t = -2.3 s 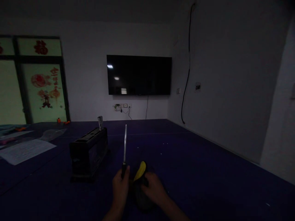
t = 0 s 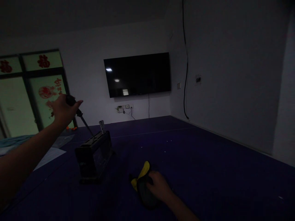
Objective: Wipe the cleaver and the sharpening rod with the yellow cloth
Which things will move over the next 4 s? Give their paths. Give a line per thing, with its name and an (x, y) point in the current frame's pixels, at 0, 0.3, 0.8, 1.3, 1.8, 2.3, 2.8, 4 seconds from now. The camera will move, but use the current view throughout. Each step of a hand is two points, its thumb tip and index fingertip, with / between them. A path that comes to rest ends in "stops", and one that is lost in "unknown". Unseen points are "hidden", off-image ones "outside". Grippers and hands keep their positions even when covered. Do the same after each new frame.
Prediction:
sharpening rod with black handle: (81, 115) (84, 114) (83, 115) (86, 115) (88, 115) (90, 115) (93, 126) (93, 126)
left hand: (81, 100)/(74, 100) (87, 100)/(79, 99) (85, 102)/(77, 100) (90, 102)/(83, 100) (92, 102)/(85, 97) (94, 104)/(86, 98) (97, 120)/(91, 119) (93, 128)/(82, 123)

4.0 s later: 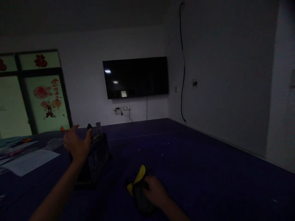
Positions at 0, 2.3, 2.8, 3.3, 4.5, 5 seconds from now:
sharpening rod with black handle: (89, 128) hidden hidden (157, 111) (182, 119) (182, 120)
black knife block: (94, 158) hidden hidden (153, 133) (182, 146) (182, 147)
yellow and gray cloth: (139, 187) (121, 201) (121, 201) (121, 201) (143, 195) (144, 195)
steel cleaver: (99, 128) hidden hidden (162, 108) (179, 119) (179, 119)
right hand: (145, 188)/(142, 186) (129, 180)/(131, 162) unknown

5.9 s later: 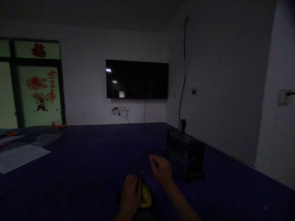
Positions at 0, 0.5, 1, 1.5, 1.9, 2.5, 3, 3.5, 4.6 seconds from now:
yellow and gray cloth: (144, 197) (140, 194) (169, 176) (178, 189) (185, 186) stops
left hand: (140, 181)/(143, 184) (131, 175)/(133, 173) (133, 176)/(136, 177) (134, 177)/(137, 180) (135, 177)/(137, 180) (136, 178)/(139, 181) stops
right hand: (152, 159)/(149, 159) (136, 203)/(133, 184) (174, 165)/(170, 167) (178, 167)/(170, 161) (150, 182)/(143, 179) (151, 182)/(146, 181) stops

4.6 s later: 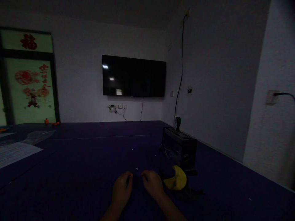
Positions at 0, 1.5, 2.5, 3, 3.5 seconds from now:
right hand: (145, 177)/(140, 177) (146, 175)/(141, 175) (186, 153)/(204, 157) (176, 138)/(198, 135) (178, 140)/(189, 135)

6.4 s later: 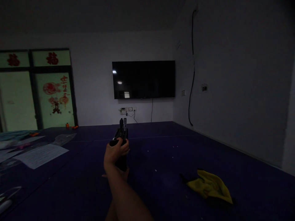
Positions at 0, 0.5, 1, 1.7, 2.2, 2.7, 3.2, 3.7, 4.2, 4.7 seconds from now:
yellow and gray cloth: (209, 187) (209, 187) (209, 187) (205, 193) (184, 198) (164, 203) (166, 200) (165, 197) (165, 193) hidden

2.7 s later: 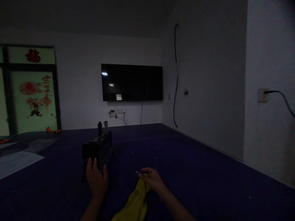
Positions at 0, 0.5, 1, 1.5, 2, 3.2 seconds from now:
yellow and gray cloth: (135, 204) (135, 202) (133, 202) (134, 198) hidden (137, 204)
steel cleaver: (106, 126) (106, 126) hidden hidden hidden (124, 103)
left hand: (105, 166)/(95, 158) (114, 147)/(115, 139) (108, 129)/(111, 132) (110, 131)/(109, 134) unknown
right hand: (140, 178)/(142, 173) (138, 188)/(133, 182) (136, 191)/(131, 187) (134, 192)/(130, 188) (134, 192)/(130, 189) (138, 205)/(134, 179)

